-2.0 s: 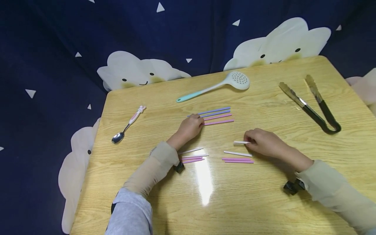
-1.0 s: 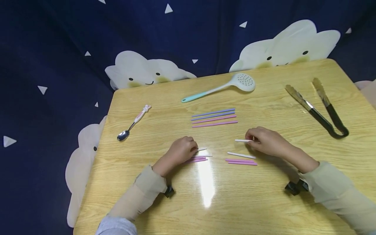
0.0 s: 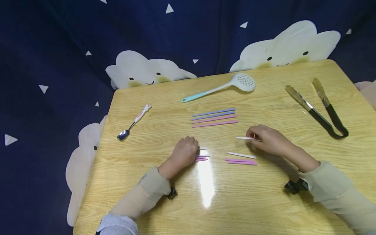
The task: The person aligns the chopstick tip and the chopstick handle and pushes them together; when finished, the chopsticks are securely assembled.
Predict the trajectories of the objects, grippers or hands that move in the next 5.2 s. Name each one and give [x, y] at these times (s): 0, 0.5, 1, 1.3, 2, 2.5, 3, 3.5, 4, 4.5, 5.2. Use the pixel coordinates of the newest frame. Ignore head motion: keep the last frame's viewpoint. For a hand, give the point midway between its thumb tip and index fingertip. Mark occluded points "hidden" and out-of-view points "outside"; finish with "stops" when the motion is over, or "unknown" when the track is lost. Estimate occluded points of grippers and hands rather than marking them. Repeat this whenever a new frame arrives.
white chopstick handle: [247, 138] [247, 133] [243, 125] [239, 123] [235, 122] [228, 122] [224, 125] [230, 124] [227, 129] [227, 128] [224, 128]
white chopstick tip: [201, 149] [196, 134] [203, 129] [207, 127] [207, 126] [203, 127] [198, 130] [204, 129] [206, 128] [209, 128] [204, 130]
left hand: [195, 148] [193, 136] [202, 130] [206, 128] [207, 128] [204, 129] [200, 132] [206, 131] [205, 129] [207, 128] [202, 148]
right hand: [249, 140] [250, 134] [246, 127] [241, 126] [236, 124] [231, 124] [225, 127] [230, 126] [242, 121] [239, 147] [240, 152]

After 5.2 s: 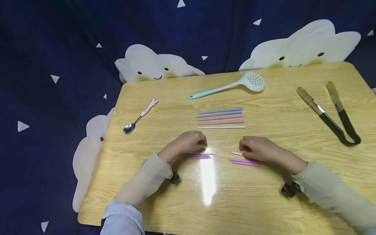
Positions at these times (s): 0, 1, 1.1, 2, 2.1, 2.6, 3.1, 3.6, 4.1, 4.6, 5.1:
white chopstick handle: [240, 154] [240, 150] [240, 149] [244, 127] [244, 126] [244, 126] [243, 126] [242, 126] [243, 128] [243, 129] [235, 130]
white chopstick tip: [201, 153] [204, 153] [204, 153] [208, 130] [207, 129] [211, 127] [212, 127] [214, 128] [216, 129] [216, 129] [212, 130]
left hand: [207, 146] [201, 151] [200, 151] [204, 128] [205, 128] [212, 128] [213, 128] [215, 130] [217, 131] [216, 131] [208, 130]
right hand: [245, 152] [244, 150] [244, 149] [247, 127] [247, 127] [246, 127] [244, 127] [245, 129] [246, 130] [244, 132] [253, 133]

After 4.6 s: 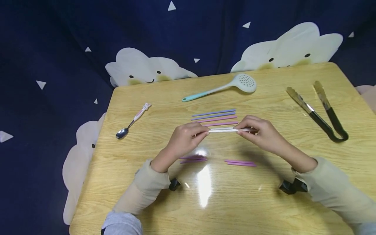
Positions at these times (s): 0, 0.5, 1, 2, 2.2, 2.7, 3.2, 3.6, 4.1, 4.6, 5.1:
white chopstick handle: [237, 130] [229, 131] [226, 134] stops
white chopstick tip: [212, 131] [209, 132] [209, 135] [204, 135] stops
pink chopstick handle: [239, 161] [239, 161] [239, 161] [235, 161] [235, 155] [238, 141] [239, 134] [239, 130] stops
pink chopstick tip: [193, 158] [193, 158] [193, 158] [198, 158] [197, 159] [197, 159] [200, 146] [207, 132] [211, 129] stops
left hand: [211, 133] [203, 132] [203, 133] [198, 153] [196, 159] [195, 160] [202, 147] [209, 132] stops
right hand: [238, 132] [247, 133] [238, 164] [237, 162] [237, 156] [239, 143] [241, 136] [240, 131] [239, 129] [238, 130] [237, 132]

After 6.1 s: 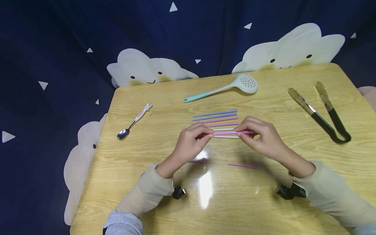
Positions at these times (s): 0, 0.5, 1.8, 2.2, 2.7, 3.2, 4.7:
pink chopstick handle: [240, 132] [236, 133] [228, 143] stops
pink chopstick tip: [216, 133] [215, 134] [211, 143] [206, 144] stops
pink chopstick handle: [243, 166] [243, 166] [240, 163] [245, 151] [244, 139] [246, 135] [243, 126]
pink chopstick tip: [196, 161] [196, 161] [196, 161] [196, 161] [201, 162] [202, 161] [217, 128]
left hand: [216, 134] [215, 135] [209, 143] [208, 145] [200, 163] [200, 159] [214, 128]
right hand: [238, 134] [239, 133] [242, 163] [245, 152] [245, 140] [247, 135] [242, 127]

